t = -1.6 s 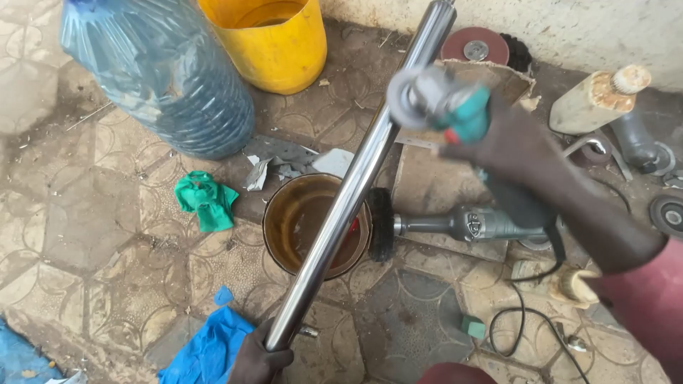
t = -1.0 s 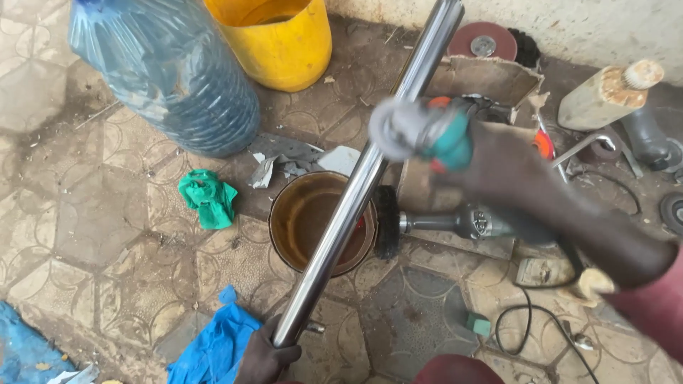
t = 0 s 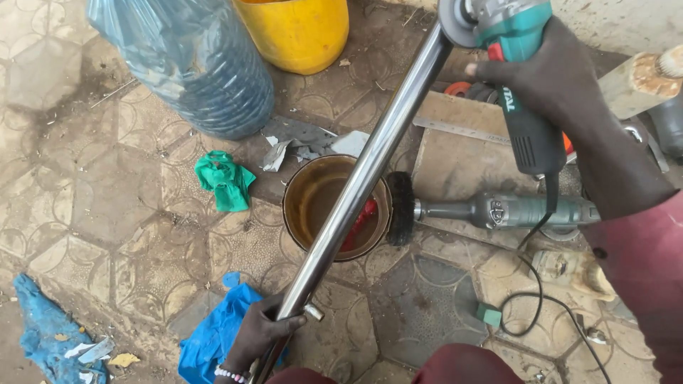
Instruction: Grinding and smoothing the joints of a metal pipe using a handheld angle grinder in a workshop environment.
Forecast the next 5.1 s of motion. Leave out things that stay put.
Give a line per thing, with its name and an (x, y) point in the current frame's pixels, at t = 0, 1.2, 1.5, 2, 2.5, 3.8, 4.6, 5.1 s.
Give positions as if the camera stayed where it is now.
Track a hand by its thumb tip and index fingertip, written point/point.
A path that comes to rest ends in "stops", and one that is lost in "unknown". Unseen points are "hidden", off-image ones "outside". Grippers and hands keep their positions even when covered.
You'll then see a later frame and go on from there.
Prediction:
shiny steel pipe with side stub: (353, 197) (353, 193) (351, 193) (349, 187) (347, 189) (345, 198) (339, 205) (337, 202)
teal and grey angle grinder: (521, 69) (523, 71) (524, 68) (518, 63) (511, 59) (475, 123) (474, 120) (451, 164)
left hand: (306, 321)/(304, 294) (308, 317)/(296, 297) (305, 318)/(296, 296) (307, 317)/(304, 305) (308, 317)/(299, 312) (306, 315)/(301, 294) (300, 320)/(299, 307) (297, 319)/(297, 308)
right hand: (473, 70)/(514, 37) (472, 65)/(501, 46) (474, 64)/(502, 41) (477, 52)/(493, 42) (469, 50)/(487, 36) (421, 133)/(457, 83) (431, 134)/(455, 106) (406, 177)/(439, 133)

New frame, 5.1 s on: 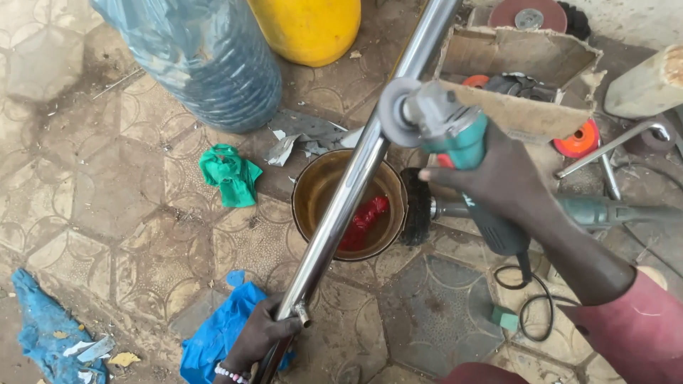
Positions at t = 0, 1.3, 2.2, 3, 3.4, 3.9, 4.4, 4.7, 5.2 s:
shiny steel pipe with side stub: (345, 201) (339, 221) (340, 237) (340, 245) (332, 265) (325, 258) (312, 274) (326, 249) (322, 251)
teal and grey angle grinder: (471, 162) (389, 299) (428, 213) (429, 248) (421, 252) (397, 260) (392, 288) (429, 208) (413, 263)
left hand: (303, 323)/(303, 310) (310, 323)/(310, 283) (322, 320)/(305, 316) (325, 321)/(307, 314) (321, 339)/(288, 332) (317, 319)/(311, 294) (315, 318)/(310, 293) (314, 319)/(311, 281) (312, 319)/(313, 281)
right hand: (423, 175)/(457, 129) (354, 331)/(383, 276) (384, 231)/(425, 181) (395, 260)/(416, 240) (389, 276)/(417, 232) (364, 293)/(393, 229) (356, 317)/(400, 257) (394, 224)/(422, 190) (371, 288)/(414, 237)

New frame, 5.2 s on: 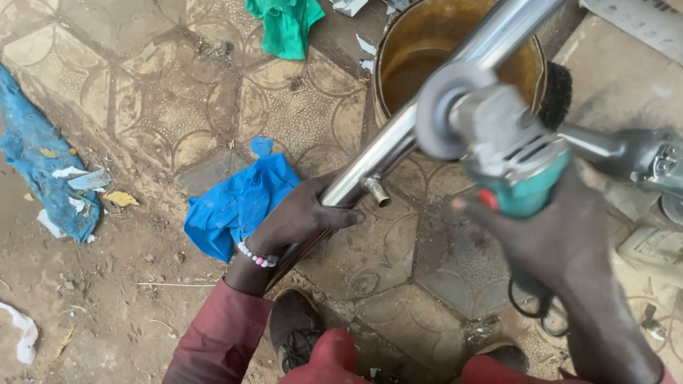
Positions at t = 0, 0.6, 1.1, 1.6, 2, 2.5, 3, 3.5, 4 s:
shiny steel pipe with side stub: (392, 142) (358, 172) (348, 182) (381, 157) (382, 148) (377, 154) (376, 158) stops
teal and grey angle grinder: (521, 187) (467, 208) (435, 200) (560, 227) (556, 269) (479, 249) (467, 252) (470, 241) (504, 268)
left hand: (361, 218)/(364, 176) (357, 217)/(359, 193) (356, 217)/(358, 182) (361, 223)/(349, 193) (354, 205)/(330, 188) (340, 210)/(322, 191) (339, 212)/(323, 192) (342, 215)/(323, 190) (341, 216)/(324, 183)
right hand: (455, 202)/(525, 156) (433, 224)/(495, 179) (423, 202)/(459, 168) (540, 210)/(527, 186) (498, 295)/(519, 258) (438, 275)/(502, 220) (430, 277)/(494, 245) (431, 267)/(494, 223) (461, 293)/(508, 255)

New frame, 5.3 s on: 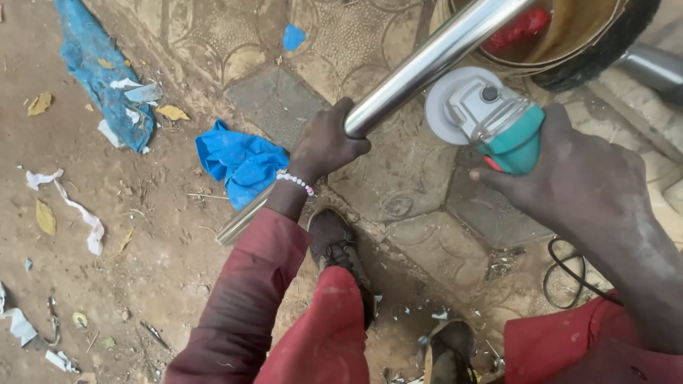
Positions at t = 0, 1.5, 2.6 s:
teal and grey angle grinder: (512, 139) (548, 157) (563, 203)
left hand: (364, 145)/(352, 120) (368, 147)/(358, 118) (349, 141)/(342, 126)
right hand: (472, 170)/(550, 129) (489, 170)/(536, 146) (549, 203)/(537, 176)

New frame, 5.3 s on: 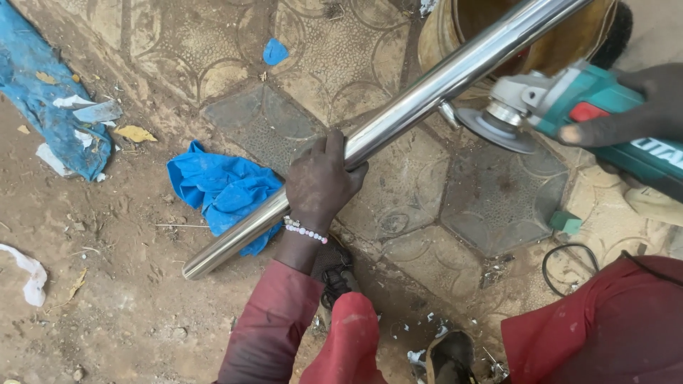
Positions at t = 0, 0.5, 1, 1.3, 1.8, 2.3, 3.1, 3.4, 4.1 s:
shiny steel pipe with side stub: (411, 108) (408, 103) (405, 99) (395, 102) (396, 103) (389, 108) (395, 107) stops
teal and grey angle grinder: hidden hidden hidden (554, 232) (475, 215) (456, 177) (495, 150) (515, 154) (603, 58)
left hand: (365, 166)/(340, 145) (361, 165)/(339, 144) (360, 163)/(340, 142) (344, 167)/(344, 152) (365, 166)/(349, 157) (362, 160)/(349, 152) (368, 165)/(350, 158) (368, 165)/(351, 156) (370, 169)/(354, 155)

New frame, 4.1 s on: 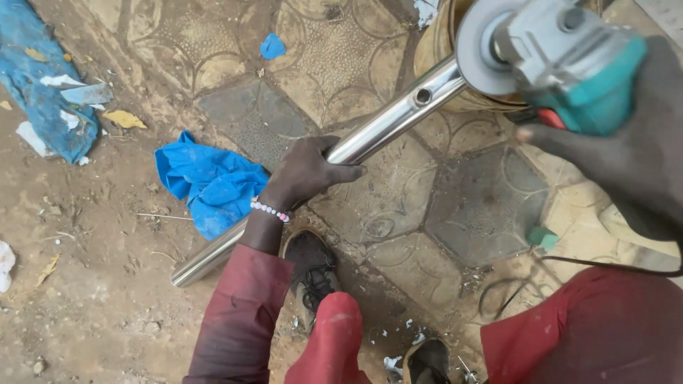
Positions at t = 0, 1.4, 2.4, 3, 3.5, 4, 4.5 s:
teal and grey angle grinder: (589, 85) (517, 109) (439, 198) (455, 202) (468, 195) (468, 194) (516, 153)
right hand: (526, 139)/(612, 60) (502, 158)/(565, 102) (401, 219)/(452, 191) (421, 219)/(475, 195) (425, 214)/(478, 176) (429, 207)/(481, 181) (466, 164)/(532, 126)

